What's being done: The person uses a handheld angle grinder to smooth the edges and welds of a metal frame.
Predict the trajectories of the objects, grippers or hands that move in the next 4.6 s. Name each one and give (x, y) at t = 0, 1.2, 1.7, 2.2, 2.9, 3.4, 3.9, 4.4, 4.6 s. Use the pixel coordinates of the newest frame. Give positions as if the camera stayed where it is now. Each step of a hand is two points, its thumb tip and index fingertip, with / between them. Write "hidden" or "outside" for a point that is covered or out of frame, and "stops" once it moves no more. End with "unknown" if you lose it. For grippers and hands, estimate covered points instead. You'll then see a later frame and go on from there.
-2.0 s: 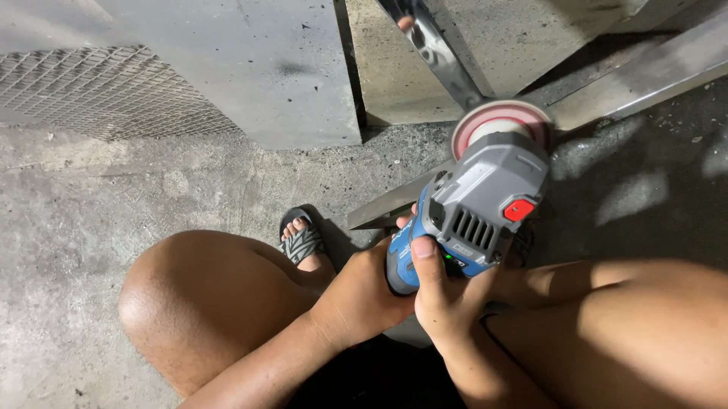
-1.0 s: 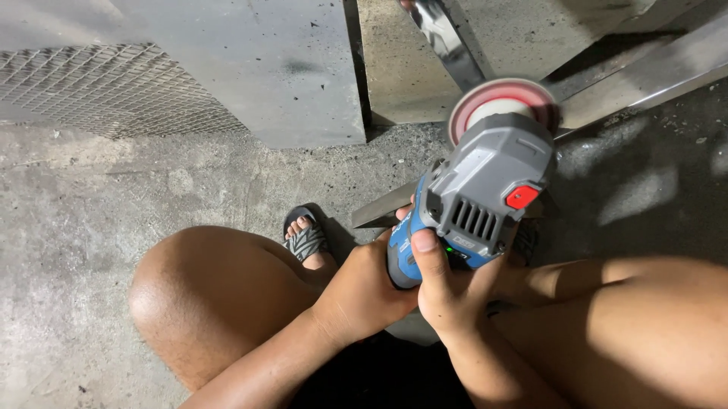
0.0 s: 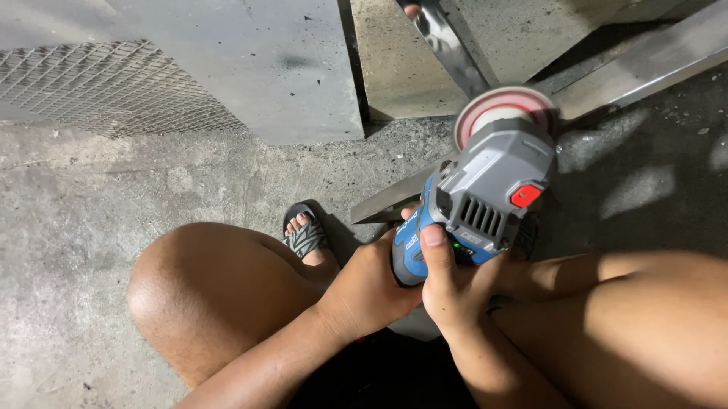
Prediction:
blue and gray angle grinder: (482, 195) (469, 188) (479, 194) (484, 196) (483, 193) (484, 196) (484, 198) (485, 197) (480, 193)
left hand: (424, 290)/(414, 253) (431, 284)/(404, 244) (437, 288)/(408, 249) (444, 288)/(412, 250) (444, 289)/(413, 247) (443, 296)/(416, 259) (438, 293)/(416, 260) stops
right hand: (429, 234)/(469, 185) (411, 235)/(465, 176) (423, 236)/(472, 184) (431, 234)/(467, 185) (424, 222)/(434, 190) (423, 232)/(473, 189) (424, 248)/(487, 201) (427, 244)/(480, 193) (418, 239)/(475, 195)

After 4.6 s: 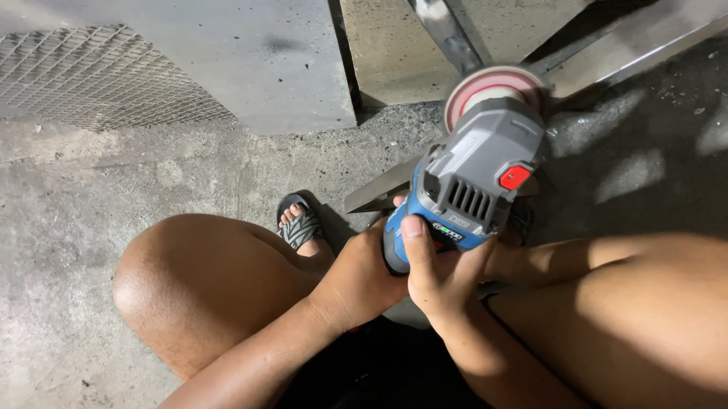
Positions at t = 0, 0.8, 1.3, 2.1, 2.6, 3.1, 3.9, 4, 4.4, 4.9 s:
blue and gray angle grinder: (472, 178) (484, 193) (503, 224) (511, 236) (577, 226) (509, 231) (488, 215) (489, 213) stops
left hand: (430, 279)/(406, 243) (433, 294)/(410, 247) (418, 310)/(419, 268) (422, 322)/(424, 282) (483, 339)/(481, 276) (513, 355)/(522, 290) (494, 337)/(499, 265) (495, 335)/(499, 263) (496, 334)/(497, 261) (495, 329)/(494, 259)
right hand: (409, 228)/(467, 180) (414, 240)/(476, 186) (547, 332)/(533, 377) (639, 278)/(621, 302) (536, 382)/(574, 254) (482, 294)/(470, 236) (486, 267)/(499, 204) (489, 262)/(495, 205) (493, 258)/(492, 207) (496, 258)/(486, 216)

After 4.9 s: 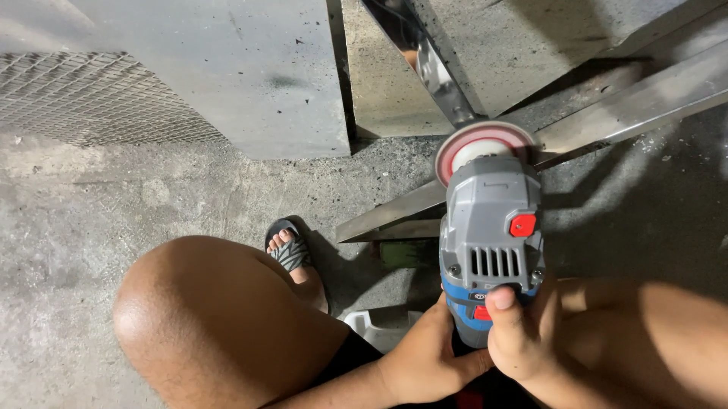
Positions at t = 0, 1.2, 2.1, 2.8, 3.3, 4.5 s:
right hand: (498, 294)/(487, 253) (500, 290)/(458, 261) (502, 285)/(460, 256) (505, 282)/(457, 251) (504, 283)/(464, 254) (509, 284)/(468, 258)

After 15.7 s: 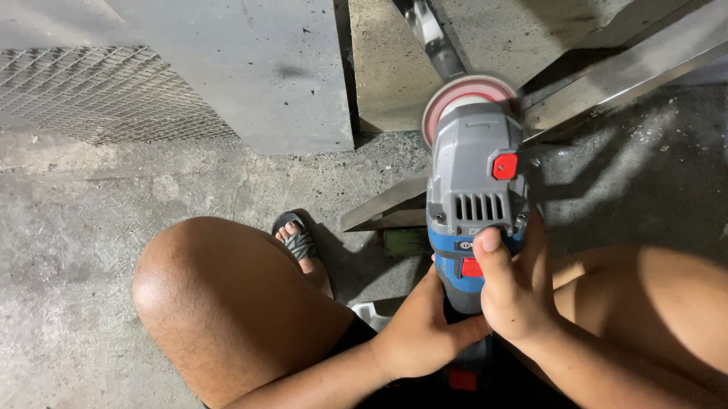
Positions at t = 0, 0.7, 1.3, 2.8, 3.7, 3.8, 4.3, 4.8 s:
right hand: (486, 236)/(482, 194) (493, 238)/(491, 192) (489, 238)/(486, 187) (486, 232)/(478, 179) (488, 232)/(483, 180) (486, 234)/(484, 178) (481, 230)/(470, 182) (486, 232)/(482, 176)

